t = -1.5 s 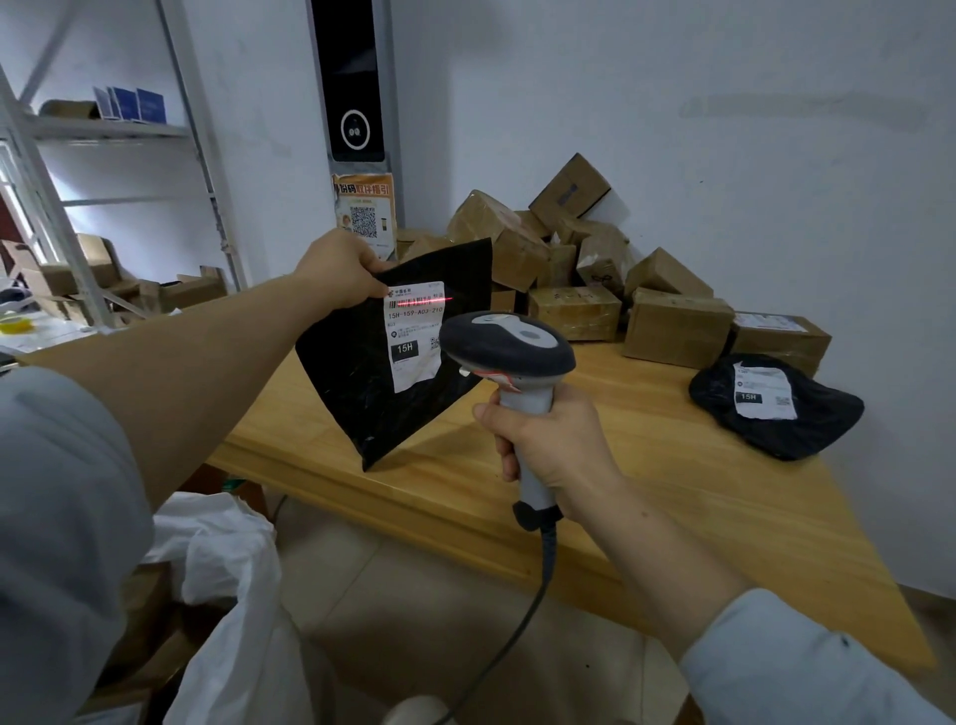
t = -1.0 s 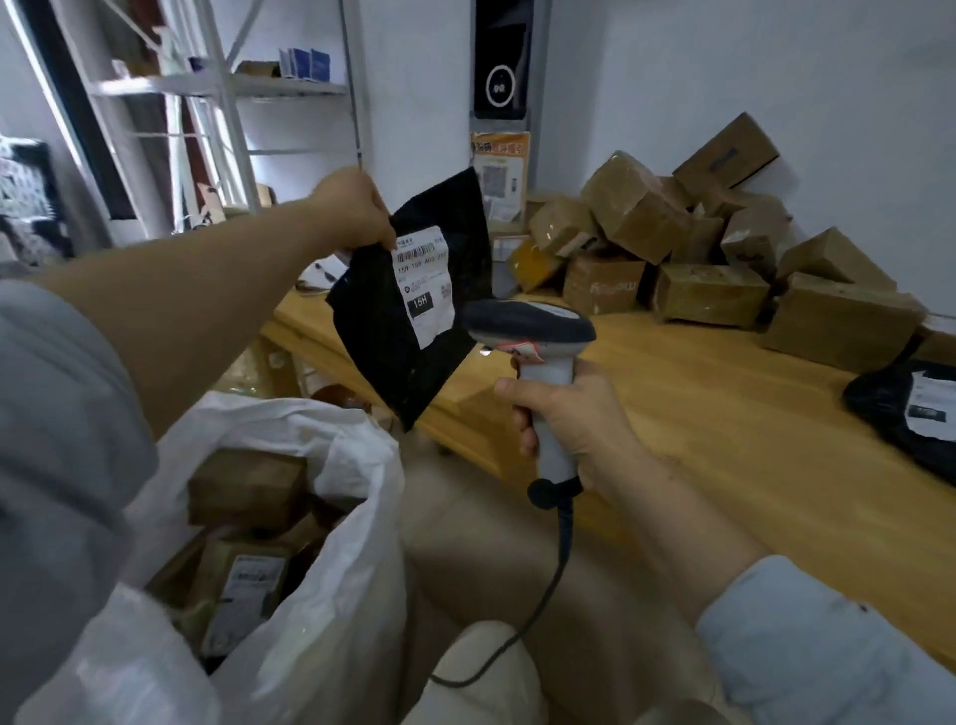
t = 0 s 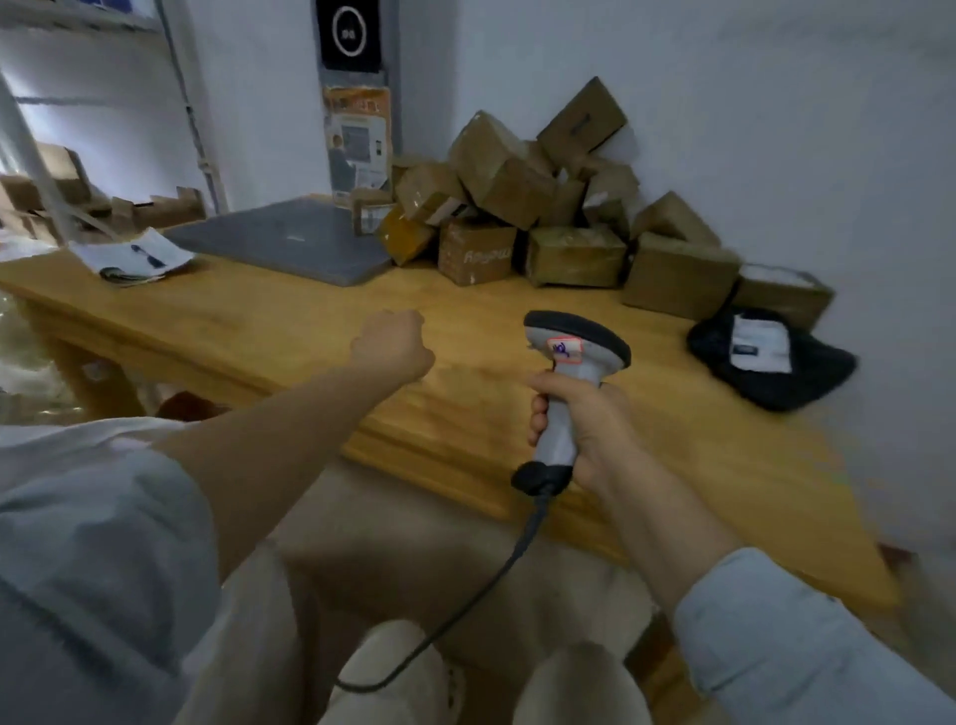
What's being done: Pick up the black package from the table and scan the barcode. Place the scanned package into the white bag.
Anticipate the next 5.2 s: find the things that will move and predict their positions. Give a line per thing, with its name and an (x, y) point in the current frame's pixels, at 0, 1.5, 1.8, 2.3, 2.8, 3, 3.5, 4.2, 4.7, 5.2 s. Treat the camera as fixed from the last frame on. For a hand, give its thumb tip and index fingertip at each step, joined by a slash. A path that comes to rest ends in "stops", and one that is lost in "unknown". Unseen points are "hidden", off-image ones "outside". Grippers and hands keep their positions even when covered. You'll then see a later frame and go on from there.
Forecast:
gray handheld barcode scanner: (569, 381) (730, 403) (739, 410) (730, 409) (688, 393) (661, 373) (637, 339) (618, 324) (588, 316) (401, 374)
crumpled black package: (768, 359) (611, 399) (605, 404) (592, 420) (548, 377) (518, 354) (481, 331) (466, 327) (452, 323) (282, 347)
left hand: (418, 349)/(416, 322) (580, 365)/(574, 367) (614, 355)/(611, 360) (598, 357)/(575, 348) (554, 288)/(552, 296) (529, 260)/(524, 264) (484, 224)/(479, 227) (460, 219)/(456, 222) (437, 214)/(434, 217) (205, 236)/(199, 235)
right hand: (520, 383)/(537, 395) (682, 400)/(693, 403) (687, 408)/(696, 411) (679, 409)/(690, 409) (639, 397)/(644, 398) (607, 378)/(616, 382) (578, 334)/(593, 350) (557, 317)/(578, 333) (528, 311)/(548, 327) (344, 379)/(362, 386)

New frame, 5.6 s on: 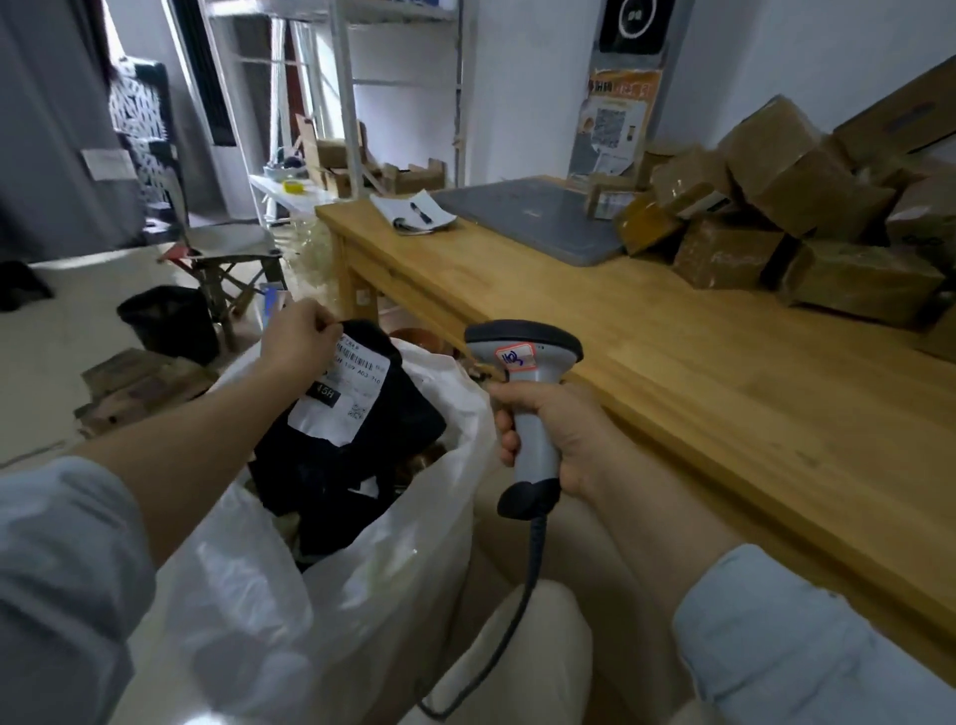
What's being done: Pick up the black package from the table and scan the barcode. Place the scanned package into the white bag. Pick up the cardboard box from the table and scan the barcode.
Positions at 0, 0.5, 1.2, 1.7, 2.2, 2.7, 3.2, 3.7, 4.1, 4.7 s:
gray handheld barcode scanner: (530, 393) (574, 379) (850, 226) (808, 215) (802, 252) (773, 326) (770, 314) (798, 279) (802, 270) (777, 266)
crumpled black package: (347, 416) (370, 477) stops
long cardboard box with white label: (693, 184) (693, 184) (693, 184) (696, 182) (686, 214) (621, 291) (616, 267) (620, 252) (613, 244) (594, 240)
left hand: (333, 323)/(334, 329) (429, 342)/(412, 320) (689, 222)/(679, 212) (693, 194)/(686, 133) (694, 208)/(683, 177) (606, 278)/(571, 272) (608, 278)/(556, 275) (601, 266)/(551, 251) (596, 263)/(552, 247) (584, 248)/(531, 242)
right hand: (480, 393)/(491, 402) (524, 370)/(538, 379) (801, 210)/(817, 214) (766, 212)/(779, 214) (755, 250)/(768, 252) (716, 323)/(738, 327) (714, 300)/(730, 308) (742, 263)/(760, 269) (742, 254)/(760, 260) (721, 244)/(732, 253)

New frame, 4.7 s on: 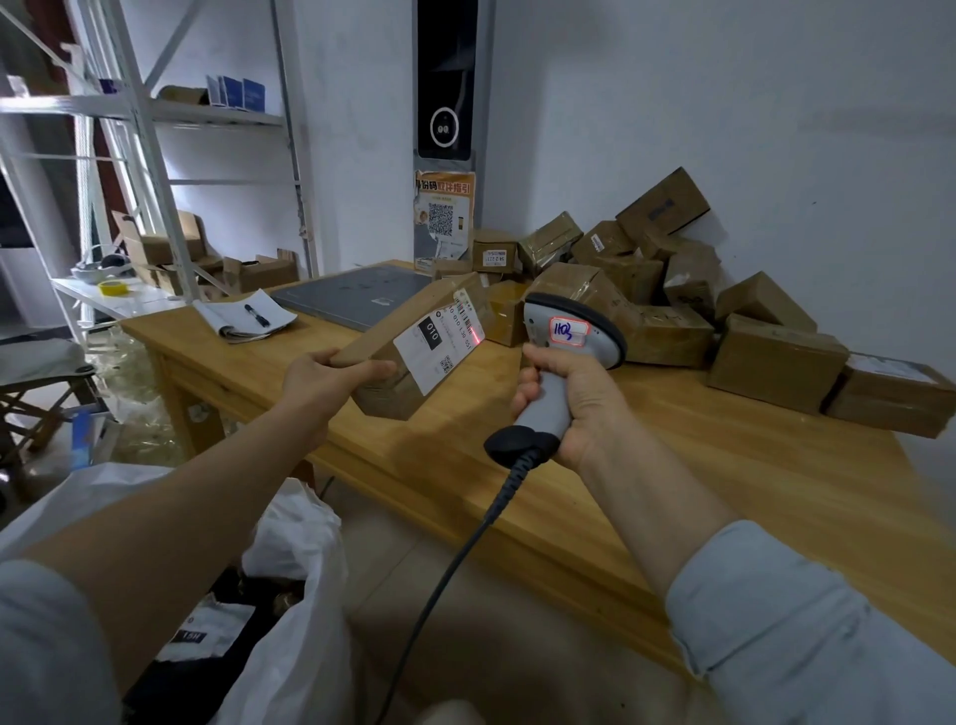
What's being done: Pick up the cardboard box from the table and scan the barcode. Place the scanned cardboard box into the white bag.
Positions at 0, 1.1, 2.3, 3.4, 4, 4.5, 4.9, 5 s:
gray handheld barcode scanner: (560, 366) (382, 481) (665, 427) (685, 428) (605, 422) (538, 401) (505, 398) (501, 399)
long cardboard box with white label: (414, 345) (186, 604) hidden hidden (208, 581) stops
small brown box printed 'moody': (542, 366) (542, 366) (566, 369) (562, 421) (485, 359) (404, 343) (380, 343) (375, 343)
left hand: (394, 363)/(353, 352) (194, 560)/(156, 556) (588, 373)/(527, 337) (540, 455)/(526, 349) (452, 382)/(499, 273) (371, 354)/(453, 251) (345, 353)/(428, 253) (340, 354)/(422, 253)
right hand: (512, 351)/(522, 359) (333, 484)/(344, 490) (622, 416)/(634, 421) (640, 420)/(649, 423) (560, 435)/(575, 436) (504, 430)/(522, 413) (481, 426)/(490, 405) (478, 427)/(487, 405)

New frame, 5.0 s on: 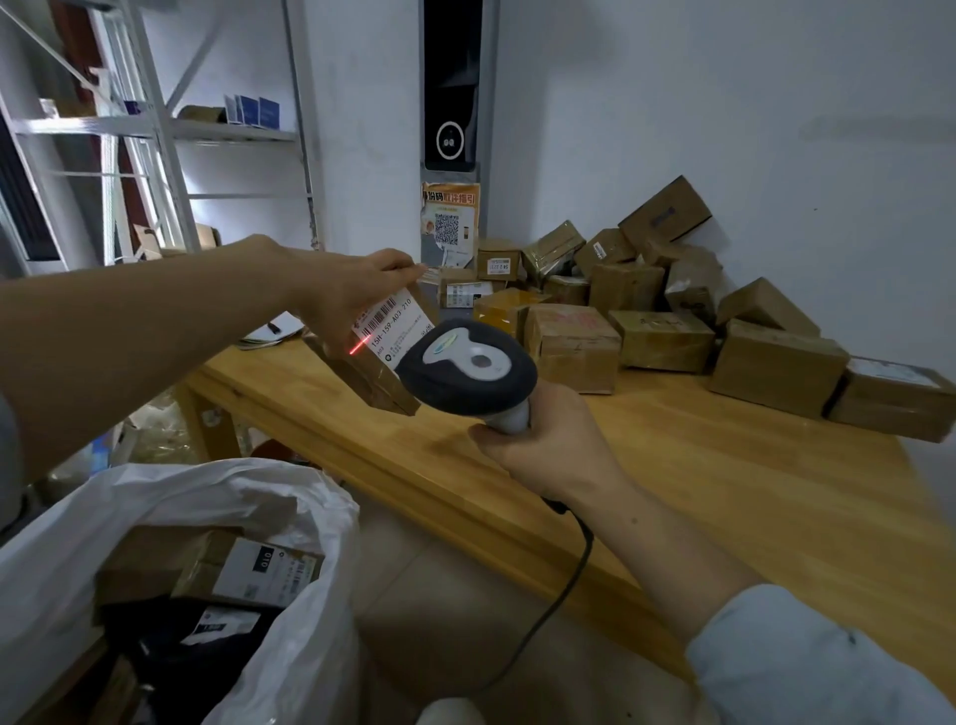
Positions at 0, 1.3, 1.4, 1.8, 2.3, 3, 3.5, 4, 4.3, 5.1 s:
gray handheld barcode scanner: (491, 398) (334, 487) (319, 505) (350, 495) (599, 407) (682, 388) (696, 415) (698, 416) (676, 411) (606, 435)
small brown box printed 'moody': (376, 347) (97, 587) (74, 606) (78, 573) hidden hidden hidden hidden hidden hidden
large taped box with blue-white label: (572, 347) (572, 347) (572, 347) (572, 347) (572, 347) (579, 339) (580, 333) (557, 356) (536, 357) (491, 443)
right hand: (469, 424)/(478, 403) (290, 517)/(303, 508) (276, 536)/(287, 526) (308, 517)/(322, 522) (554, 411)/(569, 418) (647, 386)/(657, 389) (653, 414)/(665, 417) (654, 417)/(665, 420) (630, 412)/(641, 417) (563, 427)/(572, 434)

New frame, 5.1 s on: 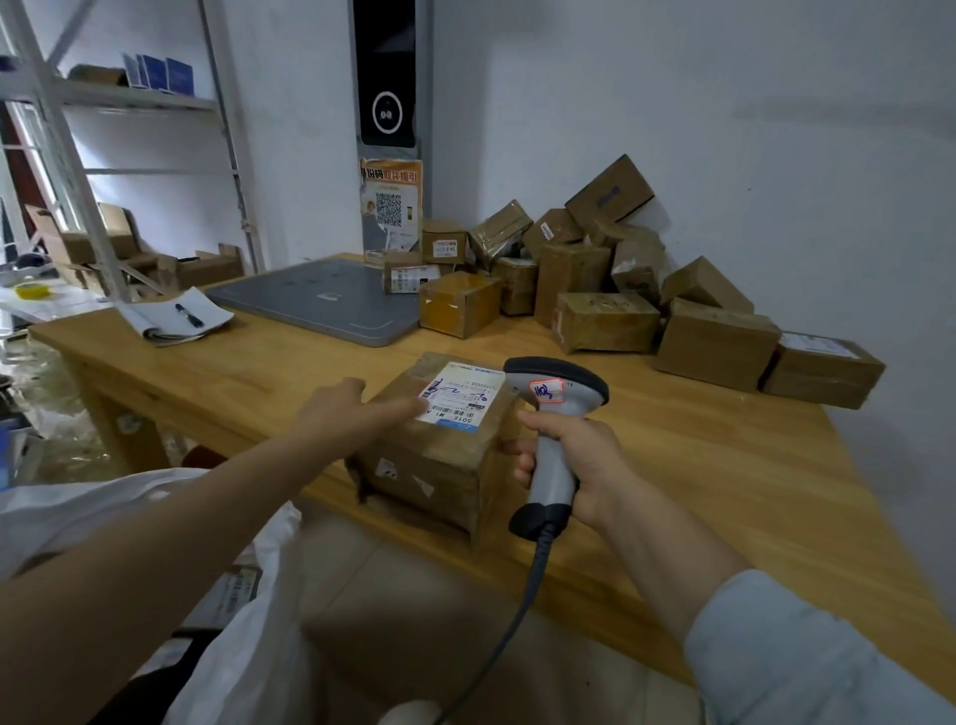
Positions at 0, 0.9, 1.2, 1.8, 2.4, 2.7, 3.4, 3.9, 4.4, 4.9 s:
gray handheld barcode scanner: (556, 425) (558, 387) (501, 373) (505, 378) (457, 359) (449, 353) (415, 353) (368, 381) (281, 484) (389, 449)
large taped box with blue-white label: (436, 439) (416, 403) (398, 402) (402, 334) (322, 307) (315, 311) (286, 313) (212, 333) (79, 590) (139, 660)
left hand: (435, 392)/(371, 392) (371, 368)/(330, 354) (382, 379)/(367, 389) (372, 361)/(362, 360) (303, 371)/(277, 325) (288, 375)/(262, 325) (260, 374)/(218, 320) (177, 397)/(149, 367) (64, 565)/(18, 604) (238, 461)/(200, 448)
right hand: (510, 419)/(521, 426) (517, 384)/(530, 392) (462, 369)/(474, 375) (461, 381)/(483, 380) (401, 371)/(419, 380) (390, 368)/(408, 376) (357, 370)/(375, 379) (301, 398)/(328, 398) (221, 503)/(242, 504) (337, 458)/(353, 458)

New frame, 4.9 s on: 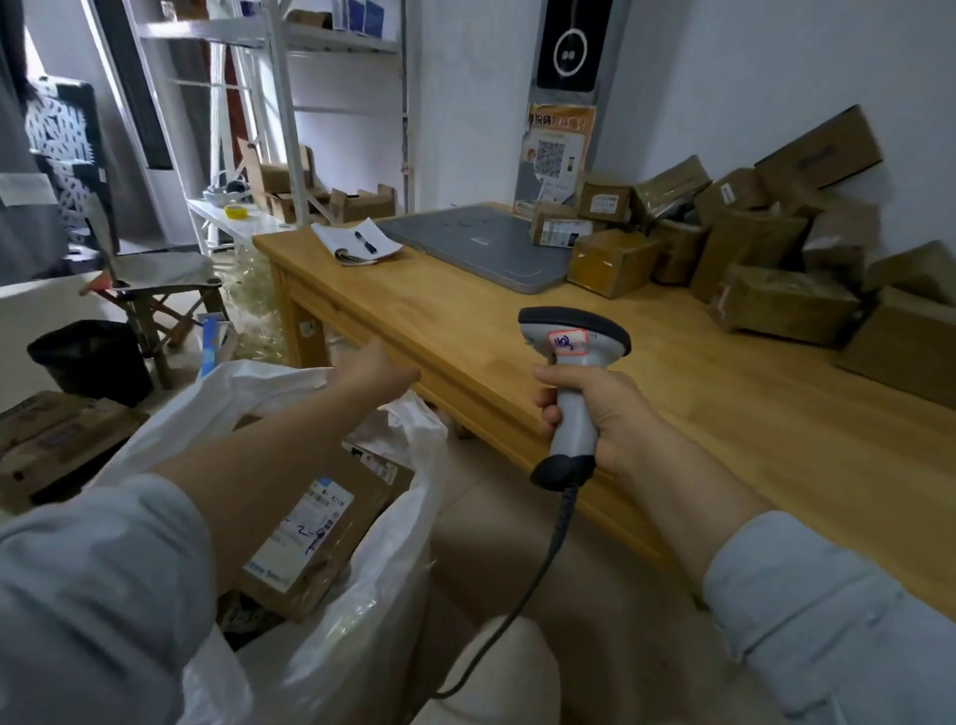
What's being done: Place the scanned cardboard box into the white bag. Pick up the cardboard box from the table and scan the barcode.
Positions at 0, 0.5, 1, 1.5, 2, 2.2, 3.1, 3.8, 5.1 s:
gray handheld barcode scanner: (574, 378) (856, 363) (901, 325) (878, 338) (892, 366) (879, 386) (867, 439) (851, 437) (691, 302)
taped box with handwritten numbers: (786, 305) (786, 305) (796, 295) (784, 307) (782, 328) (766, 331) (674, 380) (626, 370) (533, 227)
left hand: (424, 367)/(391, 351) (700, 330)/(672, 291) (794, 310)/(770, 278) (772, 310)/(768, 283) (765, 335)/(750, 299) (741, 349)/(733, 300) (672, 355)/(636, 335) (630, 326)/(611, 314) (544, 246)/(483, 209)
right hand: (526, 377)/(539, 381) (795, 351)/(808, 357) (859, 314)/(866, 318) (837, 327)/(838, 331) (843, 353)/(849, 356) (824, 372)/(834, 376) (802, 419)/(813, 421) (788, 418)/(800, 423) (635, 293)/(652, 298)

